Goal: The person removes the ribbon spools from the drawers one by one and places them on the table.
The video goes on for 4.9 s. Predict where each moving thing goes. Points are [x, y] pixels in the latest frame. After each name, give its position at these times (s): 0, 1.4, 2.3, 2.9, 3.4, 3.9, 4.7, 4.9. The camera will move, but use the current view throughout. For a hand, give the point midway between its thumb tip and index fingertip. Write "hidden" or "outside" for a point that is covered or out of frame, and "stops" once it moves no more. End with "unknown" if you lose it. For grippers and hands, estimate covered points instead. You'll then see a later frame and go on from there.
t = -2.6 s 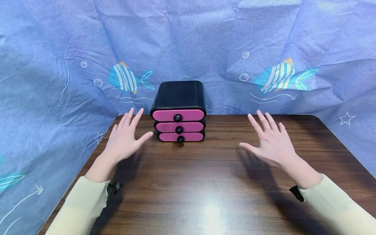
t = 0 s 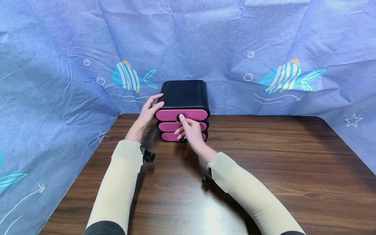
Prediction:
pink drawer with black knob: [182, 115] [179, 124] [178, 133] stops
right hand: [177, 119] [175, 134] [171, 151] [174, 153] [186, 157] [201, 130] [188, 129] [187, 130]

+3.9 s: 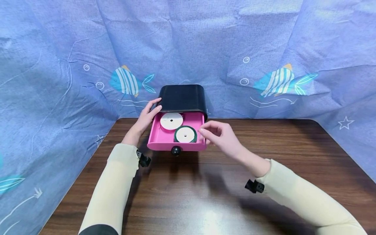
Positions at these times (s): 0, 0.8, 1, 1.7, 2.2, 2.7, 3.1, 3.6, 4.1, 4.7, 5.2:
dark green ribbon spool: [186, 135] [186, 135] [186, 135] [181, 135] [183, 135] [185, 131] [190, 126] [205, 120] [223, 118] [232, 120] [234, 122]
right hand: [199, 132] [186, 131] [185, 133] [180, 136] [182, 136] [186, 132] [191, 127] [206, 122] [224, 119] [234, 121] [236, 123]

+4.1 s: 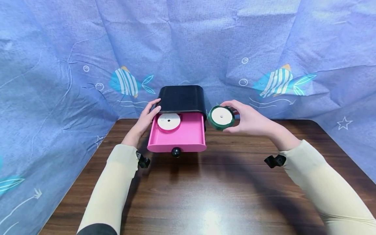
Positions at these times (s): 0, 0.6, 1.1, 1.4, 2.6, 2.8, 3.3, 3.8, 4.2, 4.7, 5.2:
dark green ribbon spool: [222, 117] [231, 120] [233, 122] [231, 125] [230, 136] stops
right hand: [222, 119] [233, 121] [235, 123] [233, 127] [232, 137] [232, 137] [232, 135] [229, 123] [215, 122] [189, 126] [175, 128]

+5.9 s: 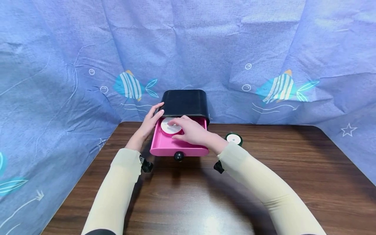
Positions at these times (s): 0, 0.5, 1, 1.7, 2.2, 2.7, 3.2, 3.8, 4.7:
magenta ribbon spool: [172, 127] [176, 133] [175, 133] [176, 133] [184, 130] [204, 123] [223, 127] [238, 137] [254, 139]
right hand: [169, 132] [174, 137] [172, 134] [173, 133] [180, 131] [200, 125] [220, 130] [236, 140] [253, 140]

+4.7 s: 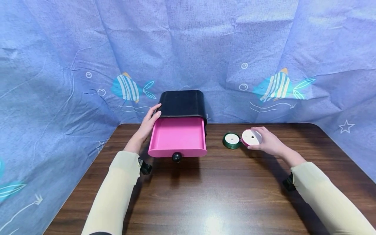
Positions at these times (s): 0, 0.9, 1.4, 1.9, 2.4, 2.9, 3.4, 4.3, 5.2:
pink drawer with black knob: [177, 142] [177, 142] [177, 142] [177, 142] [177, 142] [177, 142] [177, 142] [178, 142] [179, 134]
right hand: [251, 139] [251, 143] [250, 138] [229, 144] [212, 165] [194, 173] [179, 169] [174, 163] [174, 146]

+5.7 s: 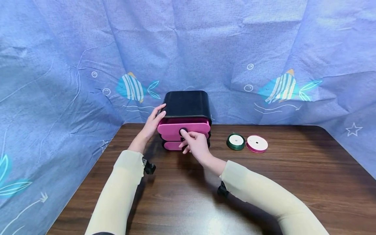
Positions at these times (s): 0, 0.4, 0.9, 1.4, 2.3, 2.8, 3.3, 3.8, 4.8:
pink drawer with black knob: [184, 137] [184, 137] [184, 137] [184, 137] [185, 136] [184, 142] [184, 146] [184, 148] [183, 152]
right hand: [180, 134] [180, 129] [180, 136] [184, 145] [182, 143] [181, 150] [180, 160] [180, 160] [178, 173]

